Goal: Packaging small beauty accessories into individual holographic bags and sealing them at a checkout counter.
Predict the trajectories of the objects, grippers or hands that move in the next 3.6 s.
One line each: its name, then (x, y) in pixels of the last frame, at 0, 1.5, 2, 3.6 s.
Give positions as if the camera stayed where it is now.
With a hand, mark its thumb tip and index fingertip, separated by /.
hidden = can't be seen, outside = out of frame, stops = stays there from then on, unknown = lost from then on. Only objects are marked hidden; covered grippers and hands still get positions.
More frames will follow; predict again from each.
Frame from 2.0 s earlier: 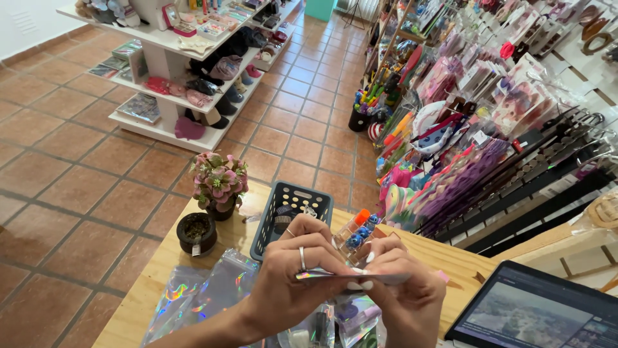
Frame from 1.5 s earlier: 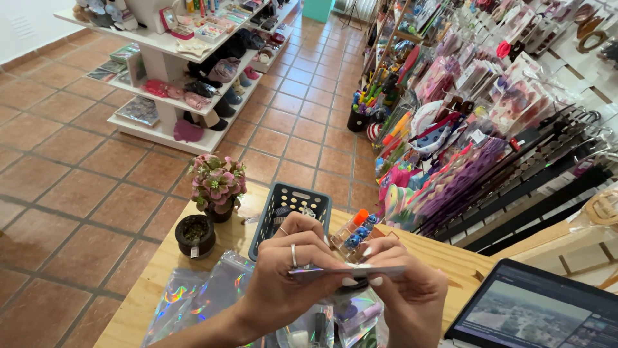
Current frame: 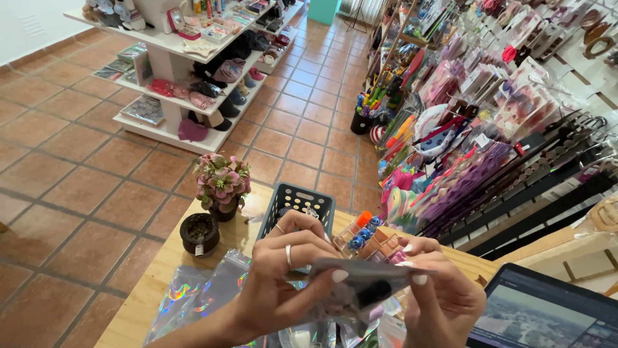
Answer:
holographic bag with leopard clip and black tube: (357, 288) (370, 305) (359, 324) (385, 342)
left hand: (341, 270)/(341, 270) (362, 292)/(352, 299) (368, 322)/(345, 319) (344, 347)/outside
right hand: (420, 274)/(409, 271) (367, 298)/(369, 293) (364, 315)/(366, 316) (435, 330)/(416, 328)

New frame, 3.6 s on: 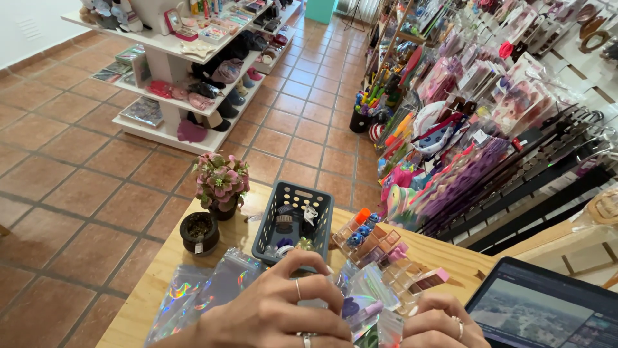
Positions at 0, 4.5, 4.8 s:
holographic bag with leopard clip and black tube: (379, 336) (343, 292) hidden
left hand: (336, 341)/(350, 344) (305, 269)/(325, 292) (309, 275)/(319, 295)
right hand: (430, 325)/(412, 323) (403, 290)/(392, 325) (405, 300)/(389, 325)

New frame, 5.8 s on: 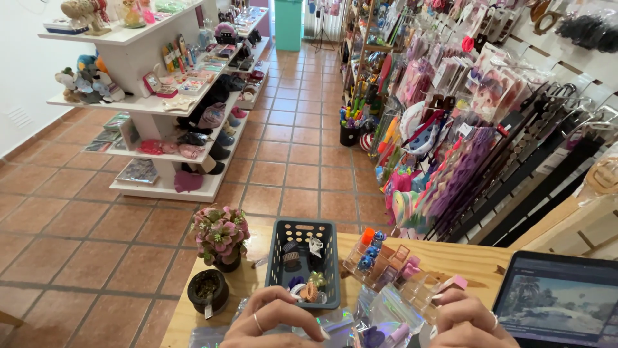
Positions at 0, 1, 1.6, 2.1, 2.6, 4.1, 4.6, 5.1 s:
left hand: (329, 343)/outside (316, 326)/outside (335, 322)/outside (338, 332)/outside (341, 330)/outside (312, 342)/outside (340, 335)/outside (348, 326)/(351, 344)
right hand: (449, 322)/outside (448, 342)/outside (373, 333)/outside (394, 336)/outside (402, 336)/outside (448, 333)/outside (433, 339)/(411, 322) (393, 334)/(374, 338)

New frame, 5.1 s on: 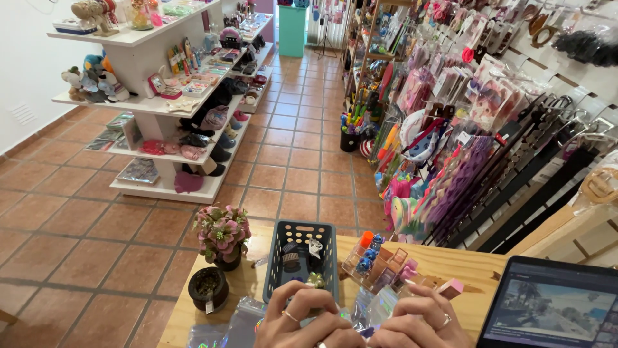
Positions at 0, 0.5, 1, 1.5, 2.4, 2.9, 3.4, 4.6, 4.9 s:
holographic bag with leopard clip and black tube: hidden hidden hidden outside outside outside (291, 313) stops
holographic zip bag: (244, 324) (244, 324) (244, 324) (244, 324) (244, 324) outside outside outside (383, 335)
left hand: (349, 317)/(351, 336) (323, 329)/outside (301, 331)/outside outside outside outside outside outside outside
right hand: (391, 330)/(372, 334) (433, 327)/outside (443, 337)/(434, 342) outside (389, 322)/(386, 313) (321, 340)/(320, 336) (336, 332)/(324, 314) outside outside

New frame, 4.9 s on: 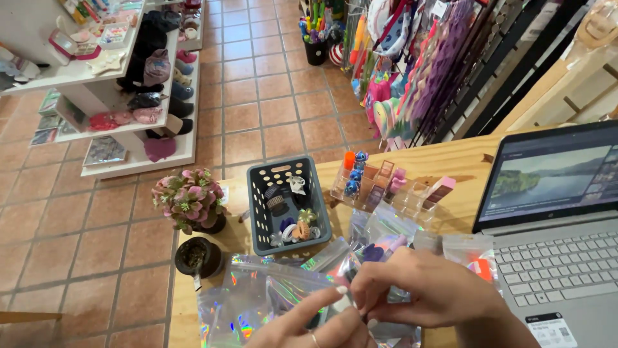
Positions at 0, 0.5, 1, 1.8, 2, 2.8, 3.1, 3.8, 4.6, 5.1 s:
holographic zip bag: (352, 314) (349, 296) (341, 295) (341, 329) (350, 324) (325, 308) (327, 311) (326, 321) (298, 317) outside
peach lip gloss tube: (367, 184) (367, 184) (367, 184) (367, 184) (367, 184) (364, 186) (363, 190) (357, 252) (311, 299) (290, 337)
left hand: (354, 327)/(366, 322) (354, 307)/(355, 312) (346, 309)/(339, 328) (334, 303)/(330, 308) (348, 316)/(325, 299) (327, 290)/(313, 290) (326, 289)/(315, 291) (327, 291)/(328, 291) (305, 280)/(305, 274) outside
right hand: (365, 316)/(360, 304) (355, 302)/(347, 286) (352, 298)/(342, 289) (368, 341)/(373, 321) (391, 342)/(388, 332) (363, 183)/(370, 184) (364, 180)/(372, 180) (374, 220)/(374, 221) (338, 258)/(326, 247) (286, 191)/(277, 186)

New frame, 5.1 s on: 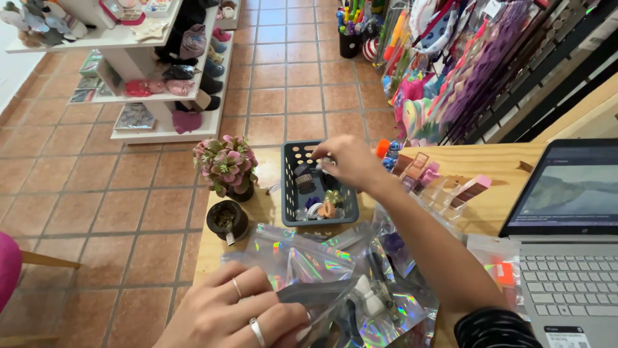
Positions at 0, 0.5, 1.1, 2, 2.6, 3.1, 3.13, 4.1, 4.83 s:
holographic zip bag: (314, 314) (304, 296) (364, 287) (380, 248) (375, 237) (383, 231) (384, 229) (368, 231) (385, 225)
peach lip gloss tube: (333, 277) (305, 319) hidden hidden (403, 249) (413, 248) (414, 247) (390, 241) (422, 236)
brown claw hair clip: (304, 181) (302, 171) (387, 231) (377, 230) (369, 229) (380, 227) (381, 226) (360, 237) (375, 234)
left hand: (306, 315)/(299, 311) (296, 283)/(296, 280) (389, 270)/(379, 262) (370, 248)/(388, 237) (352, 216)/(348, 215) (372, 222)/(339, 158) (372, 222)/(330, 152) (371, 202)/(344, 148) (367, 210)/(363, 197)
right hand: (321, 163)/(313, 157) (305, 173)/(309, 170) (401, 234)/(407, 216) (393, 224)/(395, 226) (401, 225)/(398, 187) (408, 202)/(405, 204) (409, 200)/(405, 201) (405, 193)/(399, 190) (420, 202)/(421, 199)

